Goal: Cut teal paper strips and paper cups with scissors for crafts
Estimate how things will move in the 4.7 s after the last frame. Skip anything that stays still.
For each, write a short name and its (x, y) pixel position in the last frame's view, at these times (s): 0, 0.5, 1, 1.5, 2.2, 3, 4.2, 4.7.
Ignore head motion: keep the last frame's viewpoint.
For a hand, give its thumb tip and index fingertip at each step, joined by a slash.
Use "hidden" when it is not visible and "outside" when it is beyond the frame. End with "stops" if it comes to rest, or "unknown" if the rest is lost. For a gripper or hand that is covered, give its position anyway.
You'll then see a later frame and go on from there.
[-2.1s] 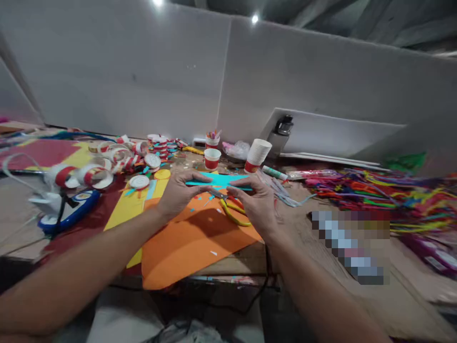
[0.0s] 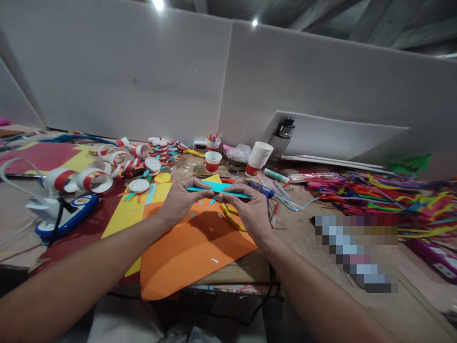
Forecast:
left hand: (215, 192)/(209, 190) (214, 191)/(210, 187) (213, 191)/(205, 188) (213, 190)/(204, 190) (214, 186)/(199, 180) (215, 184)/(211, 181) (216, 185)/(212, 184) (216, 185)/(213, 186)
right hand: (221, 194)/(225, 191) (223, 193)/(228, 194) (223, 194)/(227, 191) (224, 192)/(229, 192) (224, 188)/(230, 192) (225, 187)/(233, 192) (226, 186)/(244, 182) (226, 186)/(242, 182)

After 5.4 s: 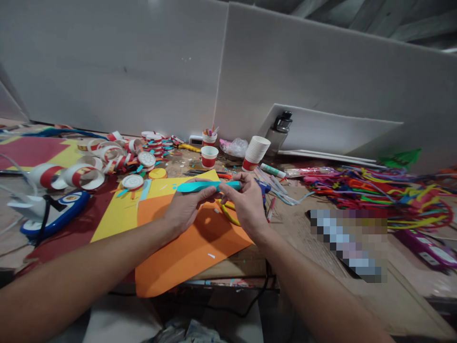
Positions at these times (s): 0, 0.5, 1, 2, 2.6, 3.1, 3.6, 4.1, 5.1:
left hand: (217, 187)/(216, 184) (215, 185)/(212, 185) (215, 184)/(212, 184) (209, 179)/(208, 183) (209, 178)/(205, 182) (213, 183)/(209, 186) (211, 179)/(207, 185) (206, 172)/(209, 183) (212, 181)/(208, 186)
right hand: (220, 183)/(235, 179) (219, 183)/(230, 177) (222, 182)/(230, 176) (220, 192)/(226, 194) (218, 193)/(224, 196) (217, 194)/(220, 201) (217, 195)/(221, 202) (218, 194)/(226, 201) (214, 193)/(220, 203)

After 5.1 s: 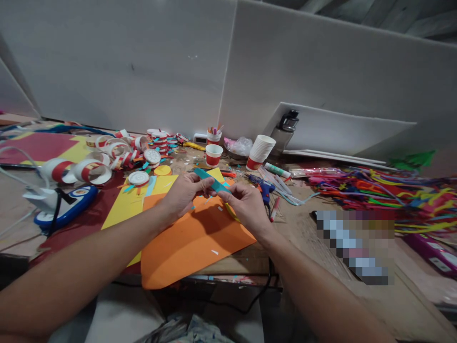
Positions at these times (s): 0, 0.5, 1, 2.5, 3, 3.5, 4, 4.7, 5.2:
teal paper strip: (213, 182) (206, 178) (210, 176) (207, 181) (207, 171) (206, 169) (207, 171) (202, 184) (207, 177)
left hand: (217, 178)/(213, 184) (203, 165)/(197, 171) (216, 174)/(211, 175) (196, 157)/(191, 166) (216, 177)/(208, 185) (218, 181)/(213, 184) (220, 187)/(209, 191) (195, 158)/(189, 164) (200, 167)/(200, 168)
right hand: (218, 191)/(225, 201) (223, 190)/(228, 203) (220, 184)/(222, 193) (214, 195)/(218, 203) (218, 189)/(217, 195) (216, 192)/(217, 202) (215, 193)/(220, 205) (207, 204)/(212, 216) (219, 197)/(219, 203)

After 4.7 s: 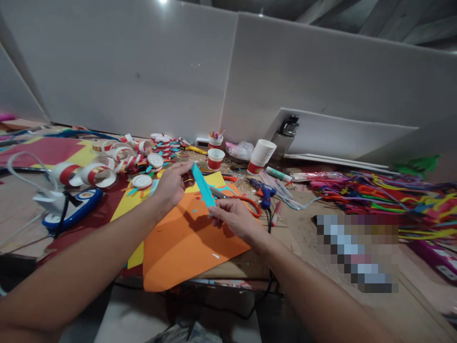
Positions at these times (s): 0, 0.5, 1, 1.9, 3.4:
teal paper strip: (204, 188) (208, 181) (198, 181) (197, 166) (191, 160)
scissors with yellow and orange handles: (234, 199) (234, 199) (234, 199) (230, 202) (226, 203)
left hand: (196, 163)/(191, 169) (201, 172)/(202, 173) (193, 163)/(191, 165) (202, 173)/(197, 175) (201, 172)/(196, 170)
right hand: (208, 208)/(213, 219) (220, 201)/(220, 207) (225, 194)/(223, 200) (238, 210)/(236, 202) (212, 204)/(217, 206)

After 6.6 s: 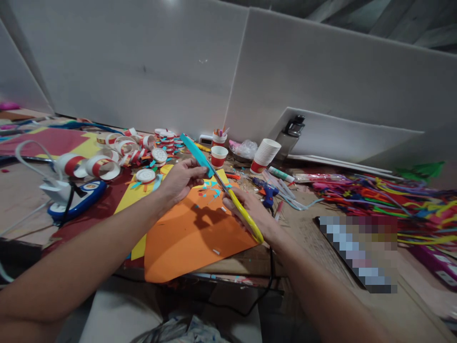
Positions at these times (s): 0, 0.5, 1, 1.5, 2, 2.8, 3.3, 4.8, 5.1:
teal paper strip: (198, 154) (200, 156) (201, 158) (205, 161) (206, 161) (205, 167) (207, 170) (210, 175) (210, 176)

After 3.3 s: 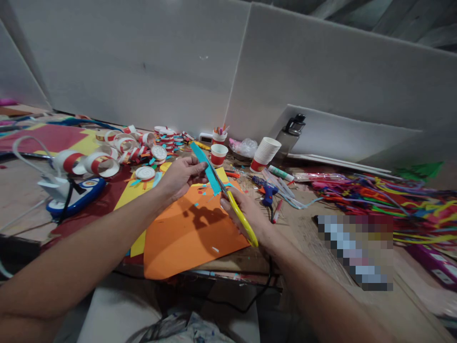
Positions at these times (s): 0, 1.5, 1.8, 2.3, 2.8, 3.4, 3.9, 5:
teal paper strip: (207, 168) (210, 173) (210, 174) (213, 179) (213, 180) (214, 185) (214, 186) (216, 174)
scissors with yellow and orange handles: (229, 195) (230, 195) (229, 196) (229, 196) (230, 196) (229, 196) (228, 196) (242, 186)
left hand: (212, 163)/(204, 166) (213, 167)/(208, 167) (207, 159)/(201, 163) (212, 164)/(205, 168) (210, 162)/(205, 164) (212, 161)/(205, 167) (212, 162)/(205, 169) (221, 173)/(213, 175)
right hand: (218, 202)/(225, 207) (221, 202)/(224, 206) (222, 205)/(225, 208) (223, 207)/(224, 207) (224, 205)/(223, 207) (225, 206)/(222, 205) (223, 206)/(218, 202) (223, 197)/(227, 184)

